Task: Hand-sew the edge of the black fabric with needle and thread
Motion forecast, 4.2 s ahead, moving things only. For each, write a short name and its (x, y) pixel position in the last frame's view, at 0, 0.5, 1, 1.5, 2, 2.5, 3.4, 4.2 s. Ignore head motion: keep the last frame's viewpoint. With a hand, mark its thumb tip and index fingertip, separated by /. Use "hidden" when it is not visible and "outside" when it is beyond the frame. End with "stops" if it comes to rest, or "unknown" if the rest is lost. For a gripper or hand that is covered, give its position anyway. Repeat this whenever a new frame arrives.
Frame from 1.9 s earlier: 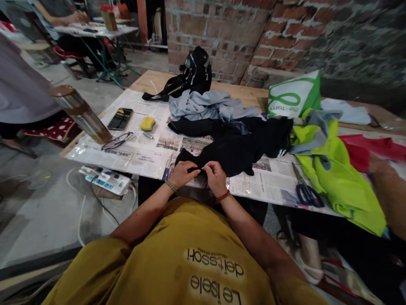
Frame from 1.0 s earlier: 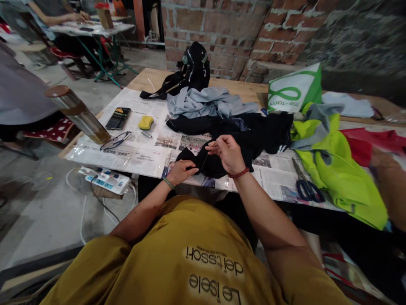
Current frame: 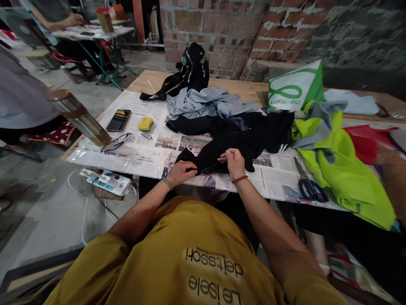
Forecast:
sewing needle with thread: (226, 155) (231, 152) (207, 177) (202, 175) (201, 173) (202, 170) (201, 169) (204, 164)
right hand: (226, 149)/(226, 152) (231, 148)/(231, 150) (211, 178)/(209, 180) (205, 179)/(202, 179) (202, 174)/(200, 176) (204, 174)/(202, 171) (204, 168)/(201, 169) (205, 161)/(207, 161)

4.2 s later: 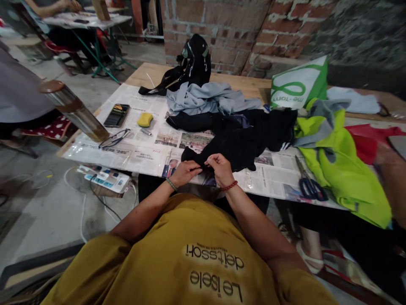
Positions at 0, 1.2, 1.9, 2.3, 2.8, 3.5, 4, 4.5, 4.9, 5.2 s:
sewing needle with thread: (207, 162) (228, 121) (215, 156) (218, 156) (207, 175) hidden hidden hidden (219, 156) (221, 176)
left hand: (202, 170)/(201, 172) (201, 170)/(202, 171) (201, 176)/(203, 175) (197, 179)/(200, 180) (200, 183)/(202, 183) (199, 182)/(202, 181) (199, 179)/(201, 178) (199, 176)/(199, 176) (196, 173)/(197, 174) (195, 171)/(195, 173)
right hand: (208, 159)/(210, 159) (232, 116)/(230, 117) (217, 158)/(214, 157) (222, 157)/(218, 156) (212, 175)/(205, 174) (205, 175)/(199, 171) (203, 168)/(204, 173) (202, 170)/(203, 176) (221, 160)/(216, 155) (221, 174)/(218, 177)

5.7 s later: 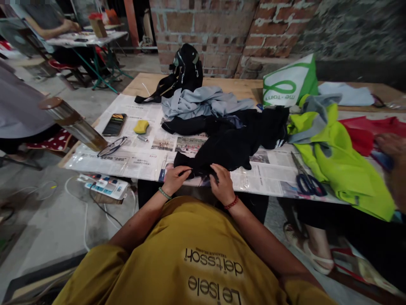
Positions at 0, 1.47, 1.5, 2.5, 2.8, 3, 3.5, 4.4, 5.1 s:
black fabric garment: (233, 143) (229, 147) (228, 147) (237, 147) (236, 145) (230, 143) (214, 151) (225, 153) (233, 145)
sewing needle with thread: hidden (196, 176) (196, 176) (194, 173) (203, 162) (193, 160) (206, 128) (234, 123) (189, 183)
left hand: (190, 171)/(192, 170) (191, 174)/(193, 175) (191, 175)/(192, 175) (190, 172)/(191, 174) (190, 172)/(191, 172) (188, 172)/(190, 172) (185, 171)/(187, 171) stops
right hand: (213, 175)/(209, 166) (199, 176)/(200, 182) (199, 175)/(200, 180) (194, 172)/(194, 174) (206, 156)/(206, 157) (194, 157)/(197, 157) (205, 121)/(210, 125) (231, 124)/(233, 128) (191, 185)/(187, 186)

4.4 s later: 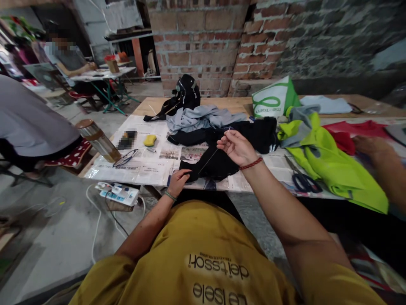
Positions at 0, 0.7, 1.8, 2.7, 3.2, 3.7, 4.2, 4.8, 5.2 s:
black fabric garment: (225, 157) (230, 149) (232, 150) (232, 150) (230, 151) (224, 153) (226, 151) (230, 149) (232, 147)
sewing needle with thread: (228, 130) (195, 183) (198, 180) (197, 180) (197, 182) (195, 183) (196, 179) (197, 174) (204, 175)
right hand: (226, 131)/(228, 134) (197, 184)/(193, 186) (200, 183)/(198, 186) (200, 183)/(198, 186) (199, 184)/(198, 188) (196, 183)/(195, 187) (197, 184)/(197, 180) (216, 167)/(215, 163) (206, 176)/(207, 171)

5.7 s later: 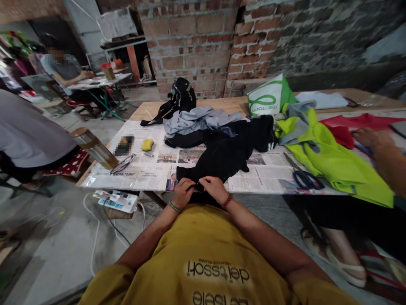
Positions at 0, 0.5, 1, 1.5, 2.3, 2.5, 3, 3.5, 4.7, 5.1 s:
sewing needle with thread: (198, 181) (198, 182) (198, 177) (197, 180) (199, 180) (197, 179) (199, 173) (207, 165) (196, 174) (195, 176)
right hand: (200, 179)/(198, 183) (200, 181)/(198, 184) (200, 176)/(199, 177) (198, 181)/(198, 180) (200, 178)/(202, 181) (197, 178)/(198, 180) (199, 170)/(201, 173) (206, 161)/(208, 164) (201, 176)/(194, 175) (200, 177)/(193, 178)

